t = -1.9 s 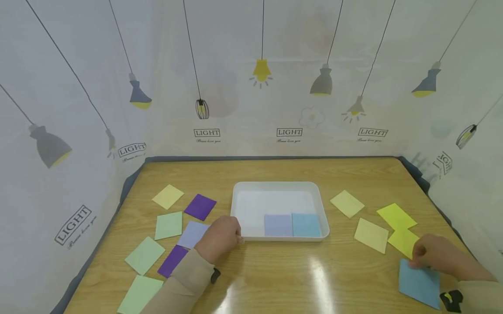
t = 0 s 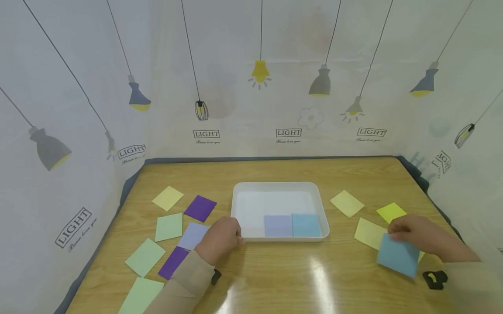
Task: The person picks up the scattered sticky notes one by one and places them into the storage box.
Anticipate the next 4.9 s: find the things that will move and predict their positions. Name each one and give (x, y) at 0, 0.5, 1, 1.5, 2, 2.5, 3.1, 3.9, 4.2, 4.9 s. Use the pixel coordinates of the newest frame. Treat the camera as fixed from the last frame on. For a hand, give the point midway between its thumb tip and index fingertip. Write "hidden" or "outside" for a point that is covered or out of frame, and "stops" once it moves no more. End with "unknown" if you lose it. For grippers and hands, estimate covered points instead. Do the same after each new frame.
blue sticky note pad: (398, 255) (384, 246) (373, 239) (362, 236) (353, 227) (342, 224) (329, 221) (314, 221) (313, 221) (309, 224)
right hand: (383, 232) (369, 227) (359, 222) (350, 219) (341, 211) (330, 207) (319, 204) (305, 205) (303, 205) (299, 211)

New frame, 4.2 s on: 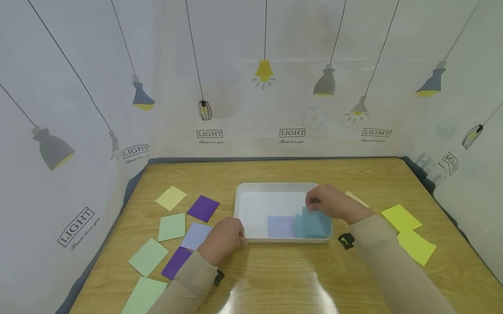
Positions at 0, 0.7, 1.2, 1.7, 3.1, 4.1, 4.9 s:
right hand: (307, 206) (303, 212) (301, 211) (301, 209) (300, 212) (307, 209) (320, 211)

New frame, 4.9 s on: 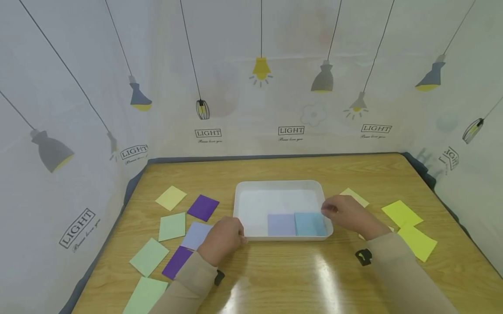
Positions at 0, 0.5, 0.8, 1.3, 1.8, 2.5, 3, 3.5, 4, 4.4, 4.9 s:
pale yellow sticky note pad: (377, 233) (377, 233) (377, 233) (377, 235) (378, 234) (377, 233) (378, 234) (377, 230) (378, 222) (376, 220) (363, 215)
right hand: (319, 209) (332, 212) (342, 216) (358, 219) (363, 220) (364, 221) (365, 222) (369, 213) (370, 206) (368, 204) (354, 201)

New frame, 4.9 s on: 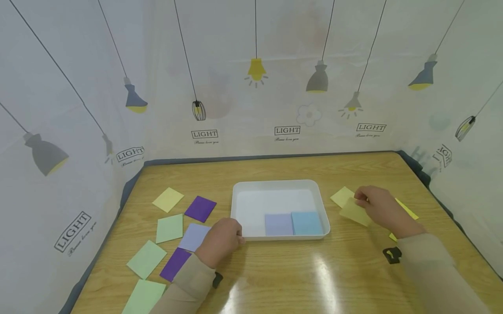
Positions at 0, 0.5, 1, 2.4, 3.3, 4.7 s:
pale yellow sticky note pad: (357, 212) (345, 205) (333, 198) (306, 199) stops
right hand: (351, 199) (340, 193) (328, 187) (300, 189) (297, 193) (293, 187)

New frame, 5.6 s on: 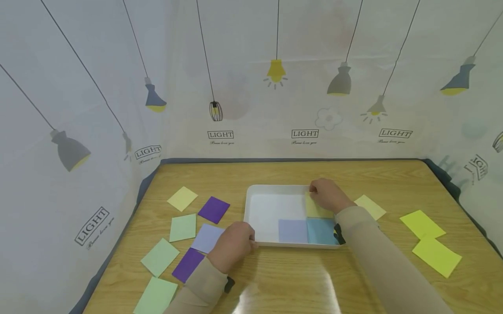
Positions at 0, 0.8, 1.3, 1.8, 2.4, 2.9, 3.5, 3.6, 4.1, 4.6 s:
pale yellow sticky note pad: (370, 208) (370, 208) (370, 208) (370, 208) (370, 208) (370, 208) (358, 206) (358, 206) (360, 207) (371, 219)
right hand: (308, 192) (308, 193) (311, 192) (324, 189) (335, 193) (344, 201) (345, 205) (345, 205) (346, 206) (349, 207)

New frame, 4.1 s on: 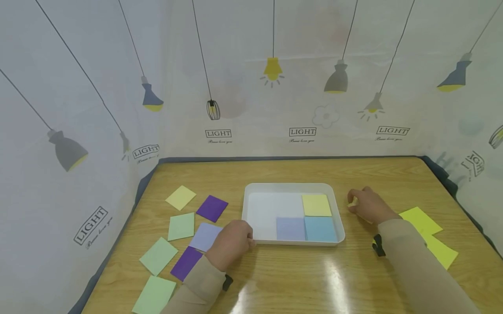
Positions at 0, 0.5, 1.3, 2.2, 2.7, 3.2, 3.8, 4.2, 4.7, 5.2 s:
pale yellow sticky note pad: (354, 204) (365, 216) (364, 217) (373, 218) (372, 211) (371, 210) (359, 205) (351, 205) (343, 205) (330, 204)
right hand: (344, 204) (347, 205) (349, 205) (356, 199) (358, 192) (356, 190) (344, 185) (336, 183) (328, 183) (316, 183)

